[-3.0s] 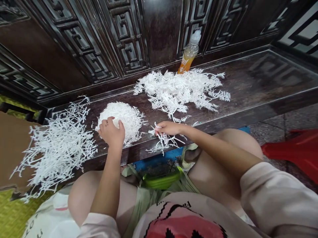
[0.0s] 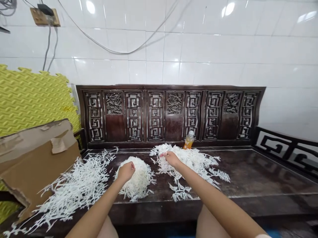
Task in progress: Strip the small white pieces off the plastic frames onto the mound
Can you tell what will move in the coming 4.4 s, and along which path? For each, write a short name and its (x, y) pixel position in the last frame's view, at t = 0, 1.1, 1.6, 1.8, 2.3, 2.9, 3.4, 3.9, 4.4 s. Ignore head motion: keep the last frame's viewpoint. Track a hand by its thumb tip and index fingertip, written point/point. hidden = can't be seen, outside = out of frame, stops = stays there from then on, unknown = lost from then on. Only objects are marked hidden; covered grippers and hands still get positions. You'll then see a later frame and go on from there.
white branched plastic frame: (162, 161) (165, 183) (162, 186) (160, 186) (162, 185) (171, 174) (167, 176) (160, 182) (158, 184)
left hand: (132, 169)/(133, 170) (161, 167)/(160, 174) (154, 172)/(153, 181) (155, 174)/(155, 183) (156, 173)/(155, 182) (152, 172)/(150, 180) (137, 166)/(135, 164) (156, 176)/(155, 178) (155, 178)/(155, 183)
right hand: (162, 152)/(160, 158) (159, 167)/(161, 179) (155, 170)/(157, 181) (155, 172)/(155, 181) (157, 168)/(158, 176) (171, 157)/(171, 162) (162, 165)/(162, 170) (157, 174)/(158, 177) (157, 177)/(158, 180)

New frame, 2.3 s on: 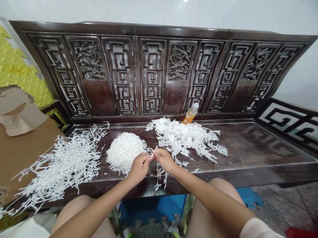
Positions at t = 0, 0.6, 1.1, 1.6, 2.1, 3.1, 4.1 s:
white branched plastic frame: (160, 169) (170, 154) (166, 158) (157, 165) (155, 167) (153, 169) (155, 171)
left hand: (152, 156)/(152, 165) (147, 155)/(146, 164) (130, 146)/(127, 143) (153, 159)/(151, 160) (152, 161)/(152, 166) (148, 160)/(147, 165) (151, 158)/(151, 165)
right hand: (154, 150)/(155, 158) (171, 135)/(172, 141) (161, 147)/(160, 151) (154, 156)/(156, 159) (154, 160)/(156, 162) (151, 164)/(151, 170) (153, 159)/(157, 165)

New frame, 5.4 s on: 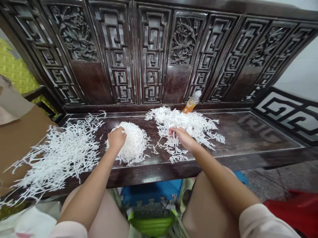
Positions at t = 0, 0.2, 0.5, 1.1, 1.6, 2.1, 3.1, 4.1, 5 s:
white branched plastic frame: (166, 141) (165, 139) (167, 140) (163, 141) (163, 149) (159, 144) (157, 151) (160, 156) (159, 156)
left hand: (124, 133)/(124, 130) (127, 130)/(126, 127) (148, 144)/(151, 137) (162, 153)/(160, 146) (154, 142)/(156, 143) (151, 140)/(152, 142) (146, 138)/(148, 136) (154, 144)/(156, 143) (152, 146)/(152, 149)
right hand: (171, 128)/(169, 134) (172, 127)/(172, 132) (173, 126)/(174, 129) (166, 132)/(162, 132) (165, 132)/(163, 136) (175, 126)/(174, 125) (159, 144)/(160, 146) (156, 144)/(154, 147) (158, 146)/(164, 152)

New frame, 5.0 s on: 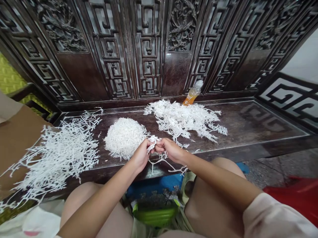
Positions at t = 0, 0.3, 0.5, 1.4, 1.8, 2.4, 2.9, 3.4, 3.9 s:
white branched plastic frame: (159, 153) (166, 136) (165, 146) (162, 149) (160, 153) (170, 139) (164, 150) (163, 149) (164, 156)
left hand: (152, 143)/(152, 146) (151, 142)/(150, 146) (152, 143)/(152, 143) (157, 141)/(157, 145) (154, 142)/(155, 145) (155, 145)/(151, 149) (157, 141)/(157, 145) (158, 144)/(159, 147) (156, 143)/(155, 147)
right hand: (158, 143)/(164, 149) (168, 129)/(171, 132) (163, 134)/(167, 137) (158, 139)/(164, 146) (157, 138)/(165, 144) (169, 125)/(174, 132) (162, 134)/(169, 139) (159, 138)/(165, 146) (162, 139)/(169, 143)

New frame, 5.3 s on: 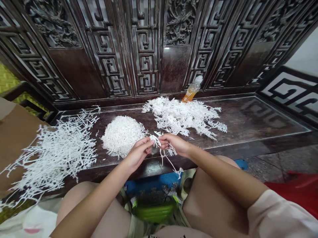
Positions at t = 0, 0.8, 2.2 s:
white branched plastic frame: (163, 151) (162, 149) (167, 145)
left hand: (154, 141)/(151, 144) (148, 135)/(149, 142) (133, 126)/(137, 129)
right hand: (159, 138)/(168, 141) (160, 137)/(168, 144) (165, 127)/(162, 132)

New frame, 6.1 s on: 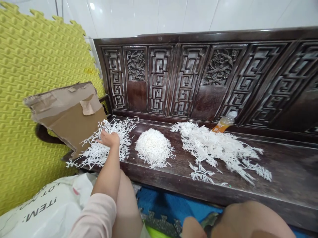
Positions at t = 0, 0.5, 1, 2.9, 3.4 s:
left hand: (112, 133)/(105, 129) (123, 128)/(119, 124) (199, 175)/(202, 174) (198, 158)/(194, 158) (195, 146)/(197, 142)

